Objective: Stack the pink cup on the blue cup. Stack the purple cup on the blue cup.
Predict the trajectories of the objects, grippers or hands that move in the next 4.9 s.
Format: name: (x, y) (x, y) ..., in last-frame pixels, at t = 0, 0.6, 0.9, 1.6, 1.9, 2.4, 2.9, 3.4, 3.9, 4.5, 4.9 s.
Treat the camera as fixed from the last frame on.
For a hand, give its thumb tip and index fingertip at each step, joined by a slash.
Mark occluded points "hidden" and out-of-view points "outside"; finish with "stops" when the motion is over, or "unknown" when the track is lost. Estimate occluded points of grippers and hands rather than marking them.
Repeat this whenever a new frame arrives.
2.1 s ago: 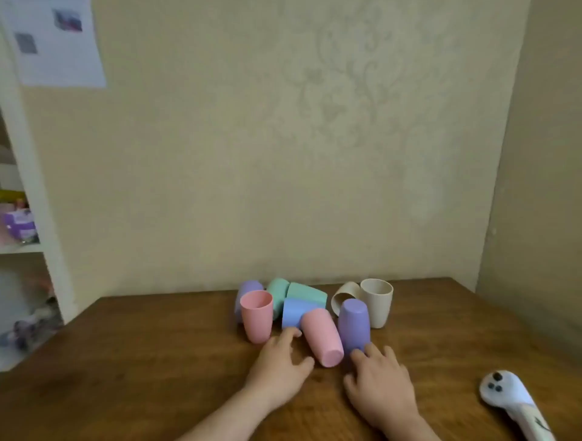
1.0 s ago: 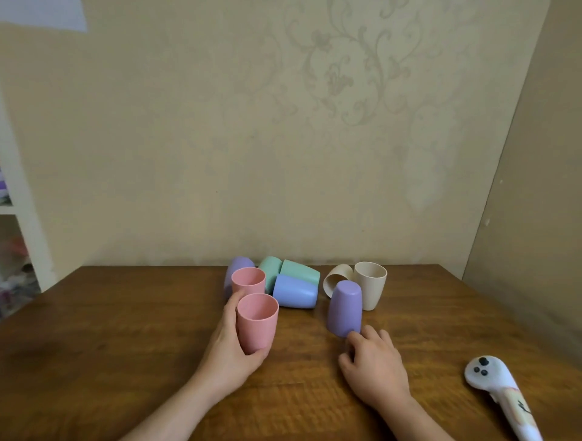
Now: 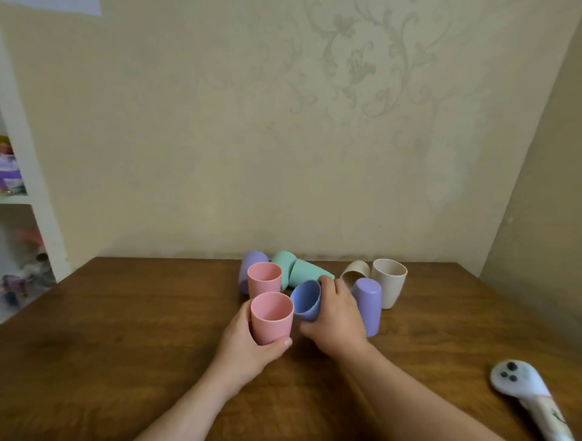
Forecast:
pink plastic cup: (272, 319) (285, 320) (279, 329) (288, 329) (287, 329) (289, 330) (291, 332) (306, 342) (309, 347) (315, 338) (314, 338)
blue plastic cup: (307, 300) (336, 260) (286, 294) (289, 296) (289, 295) (290, 296) (291, 298) (303, 299) (298, 308) (311, 302) (309, 303)
purple plastic cup: (367, 306) (367, 306) (367, 306) (360, 313) (358, 314) (357, 317) (365, 313) (365, 274) (308, 278) stops
left hand: (294, 344)/(268, 297) (309, 326)/(289, 297) (309, 335)/(290, 295) (312, 331)/(286, 293) (311, 332)/(283, 293) (312, 332)/(284, 295) (312, 328)/(278, 280) (328, 307)/(304, 284) (320, 300)/(315, 284) (333, 305)/(309, 283) (332, 304)/(307, 284)
right hand: (298, 320)/(317, 282) (316, 263)/(352, 236) (270, 311)/(291, 272) (357, 311)/(347, 274) (354, 326)/(367, 291) (342, 332)/(365, 300) (341, 331)/(371, 300) (348, 273)/(370, 258) (289, 298)/(307, 262) (356, 254)/(372, 224) (378, 292)/(386, 274)

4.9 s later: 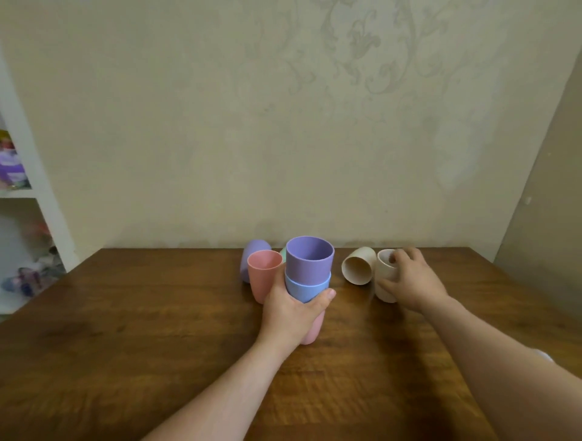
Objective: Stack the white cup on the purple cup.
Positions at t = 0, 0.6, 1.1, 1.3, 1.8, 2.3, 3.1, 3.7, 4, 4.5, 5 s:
blue plastic cup: (306, 290) (308, 293) (321, 301) (321, 301) (321, 301) (321, 301) (321, 301) (321, 301) (321, 301) (321, 301) (311, 290)
purple plastic cup: (309, 261) (308, 263) (310, 263) (313, 263) (304, 273) (310, 272) (310, 271) (314, 269) (323, 276) (327, 279) (310, 273)
white plastic cup: (387, 275) (375, 313) (370, 314) (372, 305) (310, 220) (311, 238) (311, 238) (311, 238) (313, 238) (315, 239) (320, 250)
white plastic cup: (359, 266) (359, 266) (359, 266) (359, 266) (359, 266) (359, 266) (362, 284) (366, 303) (364, 309) (378, 151) (320, 212)
left hand: (331, 291)/(305, 271) (335, 297)/(298, 259) (335, 275)/(312, 252) (336, 276)/(310, 250) (333, 274)/(309, 257) (337, 275)/(310, 257) (334, 275)/(308, 257) (334, 267)/(290, 228) (340, 250)/(312, 230) (338, 236)/(314, 231) (319, 275)/(293, 261)
right hand: (381, 278)/(390, 260) (355, 323)/(371, 297) (346, 324)/(367, 294) (351, 303)/(370, 284) (288, 229)/(319, 184) (343, 217)/(329, 212) (353, 301)/(357, 259) (342, 309)/(371, 273) (340, 317)/(371, 279) (348, 145)/(377, 132) (296, 236)/(317, 205)

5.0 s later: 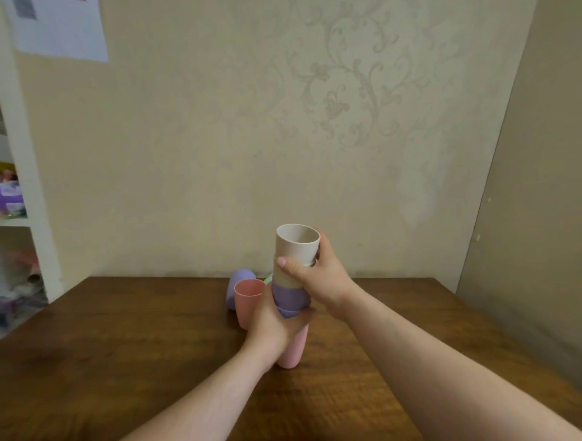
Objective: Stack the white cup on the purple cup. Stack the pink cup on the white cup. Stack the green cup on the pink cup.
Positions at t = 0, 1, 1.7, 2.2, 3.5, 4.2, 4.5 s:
blue plastic cup: (290, 314) (293, 321) (294, 321) (293, 323) (261, 314) stops
purple plastic cup: (290, 298) (263, 294) stops
white plastic cup: (290, 277) (290, 277) (290, 277) (290, 277) (247, 268) (261, 273) (274, 275)
white plastic cup: (296, 246) (305, 250) (305, 250) (305, 250) (305, 250) (305, 250) (261, 249)
pink plastic cup: (248, 302) (252, 311) (273, 186) (303, 225) (247, 218) stops
green plastic cup: hidden (269, 302) (269, 302) (269, 302) (278, 305) (309, 322) (305, 325)
left hand: (298, 300)/(275, 288) (269, 314)/(246, 282) (277, 180)/(261, 173) (319, 238)/(298, 213) (269, 280)/(245, 251) (289, 284)/(263, 251) (290, 244)/(246, 207)
right hand: (278, 266)/(296, 240) (279, 312)/(295, 283) (278, 311)/(295, 282) (278, 313)/(296, 284) (281, 323)/(291, 299) (296, 348)/(321, 296) (289, 333)/(319, 296)

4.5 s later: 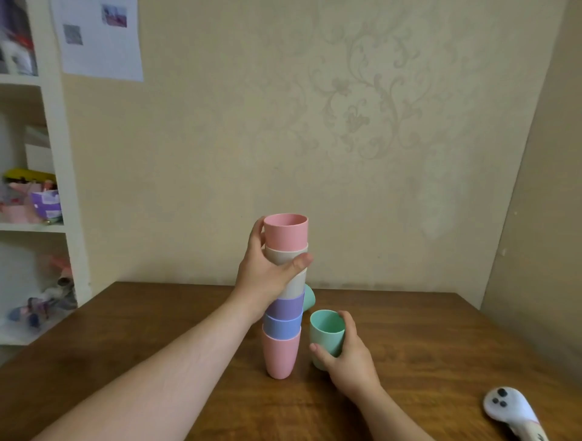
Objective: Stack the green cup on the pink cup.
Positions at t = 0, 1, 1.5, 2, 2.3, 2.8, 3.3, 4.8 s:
pink plastic cup: (281, 356) (281, 356) (281, 356) (281, 356) (281, 356) (281, 356) (281, 356) (300, 355)
blue plastic cup: (282, 328) (282, 328) (282, 328) (282, 328) (282, 328) (282, 328) (282, 328) (296, 327)
purple plastic cup: (286, 307) (286, 307) (286, 307) (286, 307) (286, 307) (286, 307) (286, 307) (299, 303)
white plastic cup: (288, 261) (292, 263) (286, 261) (288, 261) (291, 261) (294, 260) (305, 261) (302, 259)
pink plastic cup: (286, 233) (291, 234) (290, 237) (290, 237) (290, 237) (290, 237) (298, 238) (303, 236)
green plastic cup: (326, 337) (327, 180) (291, 208) (294, 207) (294, 207) (294, 207) (298, 209) (304, 211)
green plastic cup: (308, 296) (308, 296) (308, 296) (331, 341) (344, 322) (359, 339) (359, 338) (307, 182)
left hand: (315, 257)/(270, 219) (310, 247)/(285, 222) (312, 265)/(288, 248) (309, 268)/(288, 251) (311, 267)/(289, 250) (319, 268)/(289, 244) (320, 221)/(296, 213) (321, 332)/(305, 301)
right hand: (310, 345)/(340, 308) (315, 171)/(353, 156) (275, 222)/(302, 187) (349, 360)/(330, 322) (342, 345)/(354, 310) (337, 340)/(369, 307) (335, 341)/(366, 318) (279, 316)/(297, 286)

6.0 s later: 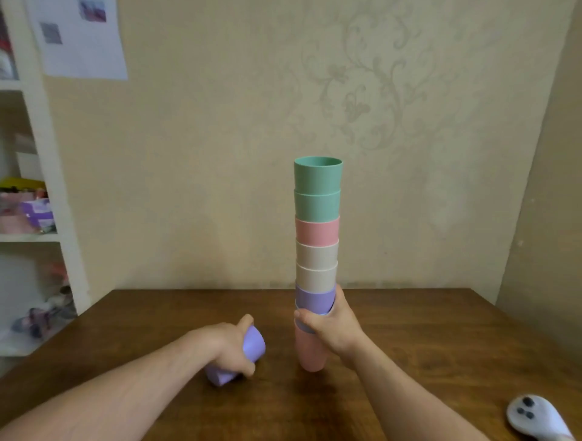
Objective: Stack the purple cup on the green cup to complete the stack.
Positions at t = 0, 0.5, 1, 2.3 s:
pink plastic cup: (312, 350) (312, 350) (312, 350) (304, 297)
blue plastic cup: (308, 323) (308, 335) (307, 336) (302, 275)
purple plastic cup: (316, 301) (316, 301) (316, 301) (302, 263)
white plastic cup: (316, 279) (316, 279) (316, 279) (303, 247)
white plastic cup: (316, 256) (316, 256) (316, 256) (303, 229)
pink plastic cup: (317, 232) (317, 232) (317, 232) (304, 210)
green plastic cup: (317, 206) (317, 206) (317, 206) (303, 191)
green plastic cup: (318, 175) (318, 175) (318, 175) (304, 170)
purple plastic cup: (238, 355) (243, 167) (319, 135) (305, 150)
left hand: (252, 369)/(250, 313) (261, 162)/(238, 159) (341, 150)/(299, 111) (314, 281)/(295, 260)
right hand: (297, 316)/(312, 290) (294, 327)/(312, 297) (295, 329)/(312, 299) (296, 297)/(307, 284)

